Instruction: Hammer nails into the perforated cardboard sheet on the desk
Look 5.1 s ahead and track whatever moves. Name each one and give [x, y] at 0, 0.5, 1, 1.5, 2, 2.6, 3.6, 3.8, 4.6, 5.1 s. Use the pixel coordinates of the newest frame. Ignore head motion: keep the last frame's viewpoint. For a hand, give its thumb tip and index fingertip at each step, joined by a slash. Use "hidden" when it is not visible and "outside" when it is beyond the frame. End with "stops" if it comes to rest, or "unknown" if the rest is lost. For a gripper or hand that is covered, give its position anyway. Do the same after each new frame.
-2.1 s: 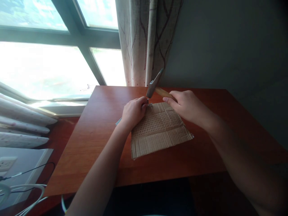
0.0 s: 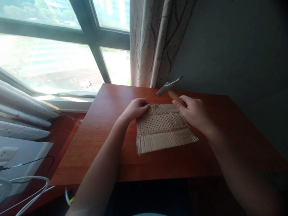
hammer with wooden handle: [173, 95] [230, 100] [236, 99] [233, 102] [234, 104] [238, 105] [241, 107] stops
small metal nail: [125, 118] [125, 118] [125, 118] [125, 118] [126, 115] [156, 99] [154, 103] stops
left hand: [150, 106]/[149, 109] [150, 104]/[149, 107] [124, 113]/[122, 114] [123, 116]/[122, 118] [124, 115]/[123, 115] [152, 102]/[153, 101] stops
right hand: [174, 103]/[181, 110] [213, 98]/[211, 111] [217, 98]/[216, 111] [214, 101]/[212, 114] [214, 102]/[213, 116] [216, 102]/[214, 116] [216, 104]/[217, 117] stops

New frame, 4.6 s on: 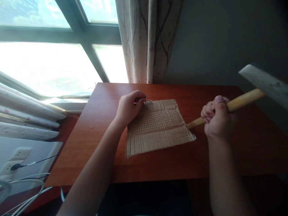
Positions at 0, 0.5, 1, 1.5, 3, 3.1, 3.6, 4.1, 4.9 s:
hammer with wooden handle: [249, 98] [249, 98] [250, 97] [244, 97] [159, 90] [161, 88] [158, 93] [159, 94] [157, 96]
right hand: [215, 96]/[218, 112] [216, 96]/[218, 113] [216, 96]/[218, 113] [213, 95]/[214, 112] [163, 99]/[175, 103] [163, 98]/[176, 103] [162, 100]/[171, 106] [164, 102]/[170, 107] [162, 103]/[167, 107]

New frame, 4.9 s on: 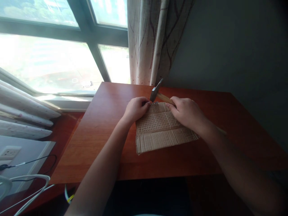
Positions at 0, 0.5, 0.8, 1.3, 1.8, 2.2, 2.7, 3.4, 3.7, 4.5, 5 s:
hammer with wooden handle: [163, 98] [163, 98] [162, 98] [215, 90] [215, 95] [225, 98] [231, 99] [238, 102] [236, 100] stops
small metal nail: hidden hidden hidden hidden [126, 116] [126, 116] [127, 115] [123, 107] [142, 95] [153, 100] [152, 100]
left hand: [150, 103]/[150, 105] [150, 103]/[151, 105] [150, 103]/[150, 106] [150, 103]/[150, 106] [139, 94]/[138, 92] [124, 113]/[122, 110] [124, 115]/[122, 118] [122, 109]/[121, 108] [140, 96]/[138, 96] [151, 101]/[150, 100] [151, 101]/[150, 100]
right hand: [168, 104]/[173, 108] [167, 104]/[172, 108] [167, 105]/[171, 109] [200, 89]/[201, 101] [200, 95]/[201, 108] [209, 96]/[208, 109] [214, 97]/[212, 109] [217, 100]/[213, 112] [220, 99]/[213, 112] [213, 98]/[213, 113] [214, 99]/[212, 114]

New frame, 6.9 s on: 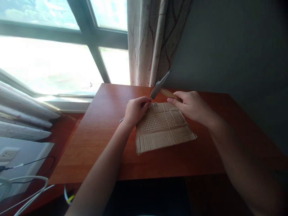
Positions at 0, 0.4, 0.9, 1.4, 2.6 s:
right hand: [168, 99]/[179, 106] [165, 99]/[174, 104] [167, 97]/[174, 103] [166, 98]/[175, 104] [164, 102]/[170, 107]

